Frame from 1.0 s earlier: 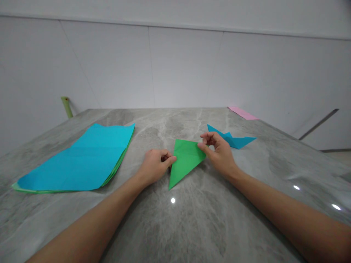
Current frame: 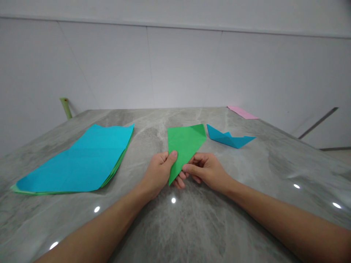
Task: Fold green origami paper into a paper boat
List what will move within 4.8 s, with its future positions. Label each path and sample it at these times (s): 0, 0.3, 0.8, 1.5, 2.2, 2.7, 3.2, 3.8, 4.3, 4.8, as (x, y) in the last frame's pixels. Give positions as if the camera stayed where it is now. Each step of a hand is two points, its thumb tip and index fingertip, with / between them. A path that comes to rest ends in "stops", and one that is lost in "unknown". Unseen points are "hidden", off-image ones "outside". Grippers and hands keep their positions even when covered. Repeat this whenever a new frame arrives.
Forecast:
left hand: (181, 151)/(183, 167) (182, 151)/(185, 168) (179, 152)/(178, 165) (177, 152)/(175, 163) (180, 149)/(180, 161) (181, 152)/(176, 177) (174, 150)/(172, 172) (184, 159)/(177, 178) (184, 159)/(175, 177) (187, 161)/(174, 181)
right hand: (181, 168)/(186, 173) (182, 167)/(189, 176) (186, 160)/(194, 174) (199, 143)/(207, 153) (187, 154)/(199, 167) (194, 145)/(204, 159) (172, 178)/(188, 187) (175, 184)/(193, 187) (177, 180)/(192, 186) (188, 158)/(200, 167)

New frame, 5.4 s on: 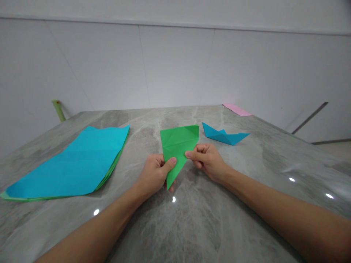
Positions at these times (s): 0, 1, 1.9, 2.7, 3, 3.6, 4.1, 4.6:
green folded origami paper: (178, 148) (175, 150) (171, 151) (170, 165) (173, 168) (176, 166) (182, 172) (185, 185)
left hand: (181, 159)/(174, 175) (174, 151)/(174, 163) (183, 168)/(181, 170) (177, 161)/(176, 167) (179, 160)/(178, 171) (173, 157)/(170, 171) (175, 162)/(167, 174) (180, 171)/(171, 181)
right hand: (183, 153)/(196, 162) (181, 155)/(191, 162) (181, 158)/(191, 165) (184, 156)/(195, 164) (187, 152)/(195, 162) (186, 152)/(193, 160) (182, 163)/(197, 169) (181, 166)/(188, 173)

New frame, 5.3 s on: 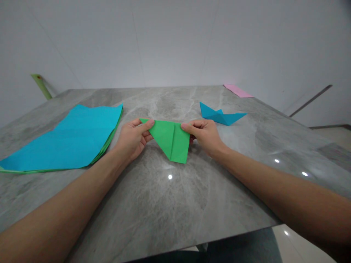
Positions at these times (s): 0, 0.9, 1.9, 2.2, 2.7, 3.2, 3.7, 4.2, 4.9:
green folded origami paper: (171, 139) (164, 170) (163, 158) (165, 159) (165, 159) (164, 165) (165, 160) (174, 152) (173, 158)
left hand: (155, 121)/(152, 123) (171, 133)/(167, 144) (179, 138)/(176, 156) (179, 142)/(174, 145) (179, 144)/(174, 140) (181, 151)/(174, 151) (176, 137)/(165, 144) (163, 142)/(167, 128) (170, 149)/(175, 143)
right hand: (180, 125)/(184, 135) (171, 150)/(183, 159) (181, 136)/(170, 136) (178, 131)/(171, 136) (178, 132)/(176, 139) (177, 137)/(180, 141) (182, 131)/(179, 117) (182, 138)/(178, 131) (186, 143)/(180, 136)

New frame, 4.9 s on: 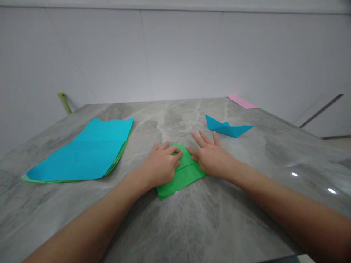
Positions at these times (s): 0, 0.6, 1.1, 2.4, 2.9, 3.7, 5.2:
green folded origami paper: (182, 170) (199, 175) (189, 164) (185, 160) (191, 169) (190, 166) (187, 168)
left hand: (179, 162)/(183, 156) (193, 178)/(196, 166) (190, 172)/(184, 156) unknown
right hand: (194, 155)/(188, 148) (195, 139)/(204, 121) (189, 159)/(196, 126) (182, 149)/(196, 125) (188, 145)/(188, 138) (188, 141)/(199, 152) (180, 171)/(175, 150)

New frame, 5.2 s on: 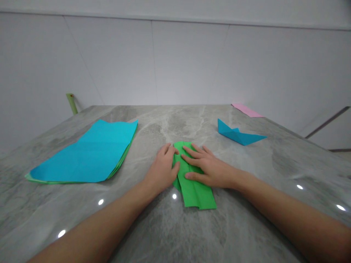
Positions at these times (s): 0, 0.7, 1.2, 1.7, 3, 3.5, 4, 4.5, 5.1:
green folded origami paper: (191, 175) (194, 183) (194, 188) (193, 185) (193, 185) (191, 180) stops
left hand: (177, 162)/(179, 156) (183, 182)/(189, 155) (184, 186)/(187, 158) (183, 186)/(187, 175) (199, 208)/(191, 158) (188, 170)/(186, 153) (188, 170)/(186, 153) (192, 175)/(189, 151) (191, 191)/(186, 155)
right hand: (184, 178)/(179, 156) (186, 175)/(189, 139) (188, 173)/(191, 136) (188, 169)/(194, 134) (190, 170)/(200, 133) (188, 168)/(196, 132) (189, 183)/(191, 136) (190, 207)/(182, 147) (189, 184)/(190, 136)

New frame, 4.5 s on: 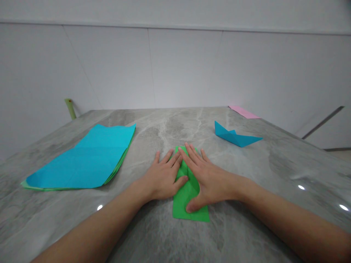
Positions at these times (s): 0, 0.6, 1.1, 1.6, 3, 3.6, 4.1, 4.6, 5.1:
green folded origami paper: (189, 184) (189, 184) (190, 183) (190, 184) (189, 193) (190, 194) (190, 194) (189, 194) (186, 179)
left hand: (190, 179)/(186, 154) (189, 195)/(184, 158) (188, 198)/(185, 160) (189, 201)/(185, 160) (187, 204)/(196, 168) (189, 204)/(190, 164) (193, 210)/(190, 162) (191, 190)/(191, 165) (183, 174)/(185, 159)
right hand: (187, 211)/(179, 151) (187, 187)/(188, 139) (186, 171)/(192, 135) (186, 164)/(195, 134) (191, 150)/(204, 130) (191, 152)/(202, 130) (188, 173)/(196, 135) (188, 182)/(189, 139) (183, 169)/(190, 134)

